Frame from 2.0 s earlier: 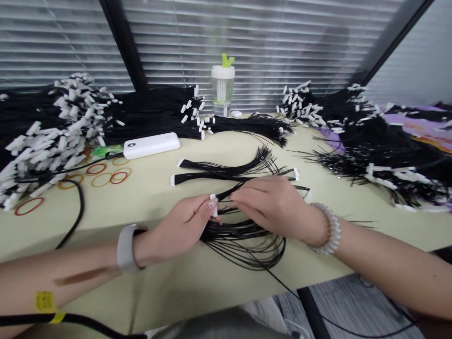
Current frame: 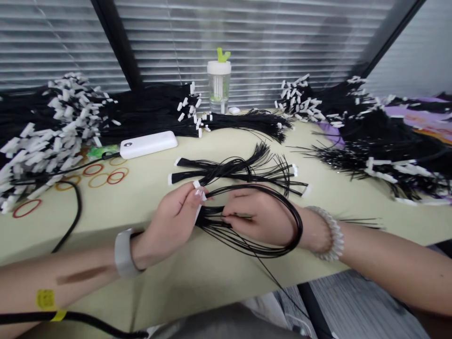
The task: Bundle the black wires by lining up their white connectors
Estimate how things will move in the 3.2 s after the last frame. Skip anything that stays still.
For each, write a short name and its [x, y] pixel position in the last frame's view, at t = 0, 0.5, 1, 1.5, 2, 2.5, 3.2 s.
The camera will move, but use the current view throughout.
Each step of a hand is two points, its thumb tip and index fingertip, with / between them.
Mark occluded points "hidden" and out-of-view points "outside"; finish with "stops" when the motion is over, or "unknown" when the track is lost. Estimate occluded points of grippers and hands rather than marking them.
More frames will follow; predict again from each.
looped black wire bundle with white connectors: [239, 235] [238, 232] [237, 216] [240, 224] [239, 234] [239, 235] [238, 244]
left hand: [202, 190]/[207, 202] [203, 188]/[207, 202] [201, 188]/[207, 202] [203, 190]/[208, 207] [205, 191]/[209, 213] [207, 192]/[207, 217] [210, 198]/[208, 224]
right hand: [229, 217]/[226, 223] [229, 209]/[239, 215] [276, 146]/[267, 139] [249, 186]/[242, 187] [240, 195]/[239, 197] [238, 199]/[238, 200] [236, 210]/[239, 214]

